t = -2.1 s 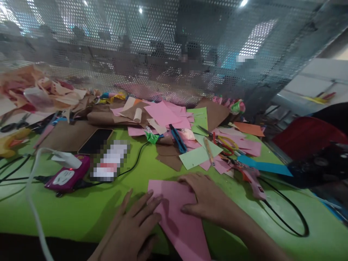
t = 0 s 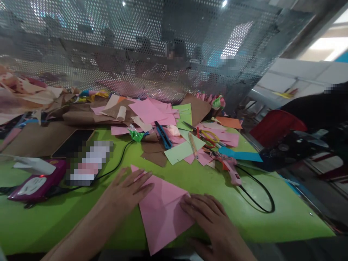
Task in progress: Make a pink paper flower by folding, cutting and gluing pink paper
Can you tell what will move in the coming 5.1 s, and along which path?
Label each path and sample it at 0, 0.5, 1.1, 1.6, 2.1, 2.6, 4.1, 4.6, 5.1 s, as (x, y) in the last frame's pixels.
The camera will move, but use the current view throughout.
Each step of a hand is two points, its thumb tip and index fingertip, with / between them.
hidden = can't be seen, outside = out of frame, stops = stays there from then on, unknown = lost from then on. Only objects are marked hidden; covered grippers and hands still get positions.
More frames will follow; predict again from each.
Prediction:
pink paper sheet: (163, 210) (163, 220) (156, 206) (154, 198) (152, 198) (154, 195) (157, 200) (159, 197) (161, 202)
left hand: (132, 194)/(155, 187) (133, 226)/(158, 210) (123, 231)/(145, 219) (120, 234)/(144, 216) (119, 234)/(139, 220) (159, 236)/(169, 216) (119, 245)/(137, 227) (131, 233)/(144, 204) (130, 221)/(144, 196)
right hand: (193, 236)/(180, 205) (195, 249)/(179, 212) (187, 212)/(179, 212) (180, 198)/(179, 198) (177, 197)/(180, 200) (179, 197)/(179, 199) (192, 228)/(179, 212) (187, 207)/(179, 191) (193, 207)/(185, 208)

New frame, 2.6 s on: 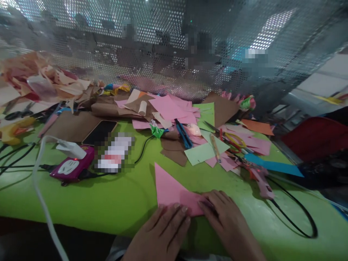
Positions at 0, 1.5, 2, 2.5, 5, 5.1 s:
pink paper sheet: (174, 194) (176, 200) (180, 198) (183, 204) hidden (181, 199)
blue utility knife: (183, 134) (183, 134) (183, 134) (183, 134) (218, 141) (226, 150)
left hand: (180, 237)/(190, 219) (139, 237)/(157, 224) (151, 228)/(166, 203) (151, 217)/(166, 194) unknown
right hand: (201, 201)/(200, 204) (215, 237)/(201, 218) (211, 214)/(203, 195) (218, 215)/(209, 214) (220, 151)/(210, 138) (229, 162)/(217, 145)

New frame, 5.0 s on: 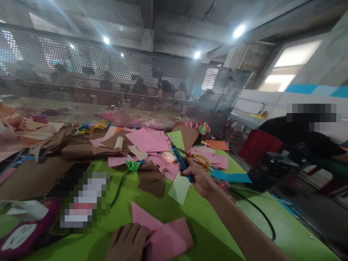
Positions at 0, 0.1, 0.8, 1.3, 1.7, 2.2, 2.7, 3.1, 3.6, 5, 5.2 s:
pink paper sheet: hidden (159, 235) (157, 231) (156, 228) (154, 223) (149, 221) (150, 221) (150, 221) (150, 220) (153, 221) (154, 223)
blue utility knife: (182, 164) (189, 172) (222, 238) (227, 242) (222, 241) (217, 242) (215, 241) (211, 243) (201, 246) (181, 249) (181, 251)
right hand: (185, 173)/(176, 162) (192, 182)/(182, 168) (232, 251)/(214, 225) (232, 247)/(220, 233) (227, 243)/(215, 237) outside/(207, 232) (221, 256)/(205, 231) (219, 259)/(203, 236) outside/(196, 240) outside/(181, 243) outside/(181, 243)

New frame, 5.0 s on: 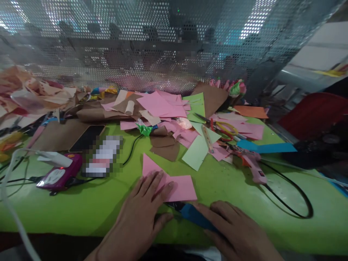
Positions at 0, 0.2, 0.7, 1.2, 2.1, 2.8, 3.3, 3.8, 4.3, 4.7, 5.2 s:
pink paper sheet: (166, 183) (167, 184) (167, 184) (165, 184) (166, 183) (159, 179) (166, 174) (164, 175) (163, 182) (174, 188) (180, 174)
blue utility knife: (195, 215) (195, 216) (185, 215) (176, 216) (167, 169) (162, 140) (170, 142) stops
pink paper strip: hidden hidden hidden hidden hidden (174, 188) (185, 145) (184, 133) stops
left hand: (170, 212)/(175, 184) (161, 203)/(171, 181) (150, 193)/(162, 178) (149, 191)/(162, 175) (149, 192)/(159, 173) (148, 192)/(159, 182) (152, 169)/(158, 159) (152, 161)/(153, 162) (157, 159)/(158, 165) (152, 155)/(157, 144) (173, 200)/(193, 187)
right hand: (208, 225)/(194, 204) (208, 225)/(194, 204) (200, 225)/(186, 205) (192, 226)/(177, 204) unknown

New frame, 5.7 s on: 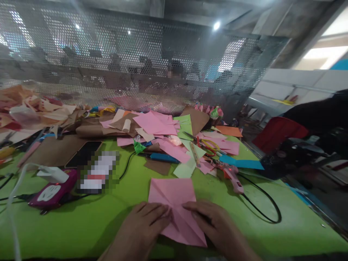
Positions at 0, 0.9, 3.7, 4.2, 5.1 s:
pink paper sheet: (175, 209) (171, 199) stops
left hand: (158, 227)/(173, 219) (154, 202)/(155, 204) (151, 192)/(151, 192) (151, 197)/(163, 188) (160, 215)/(167, 197)
right hand: (194, 211)/(182, 204) (189, 203)/(188, 208) (191, 198)/(183, 186) (192, 195)/(184, 185) (191, 196)/(183, 188)

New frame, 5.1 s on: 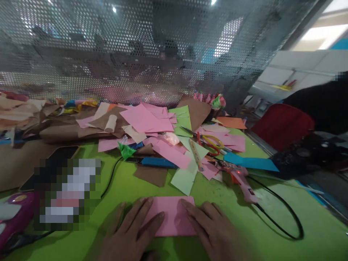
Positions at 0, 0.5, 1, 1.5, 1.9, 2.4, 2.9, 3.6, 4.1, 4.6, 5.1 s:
pink paper sheet: (171, 216) (171, 217) (170, 218) (170, 220) (175, 223) (175, 224) (174, 224) (167, 224) (169, 221) stops
right hand: (193, 216)/(183, 202) (194, 217)/(183, 204) (192, 216)/(182, 202) (191, 216)/(182, 199) (194, 211)/(190, 198) (190, 206)/(197, 214) (190, 207)/(197, 215) (185, 207)/(189, 216) (186, 207)/(187, 213) (186, 205)/(189, 213) (185, 206)/(190, 216)

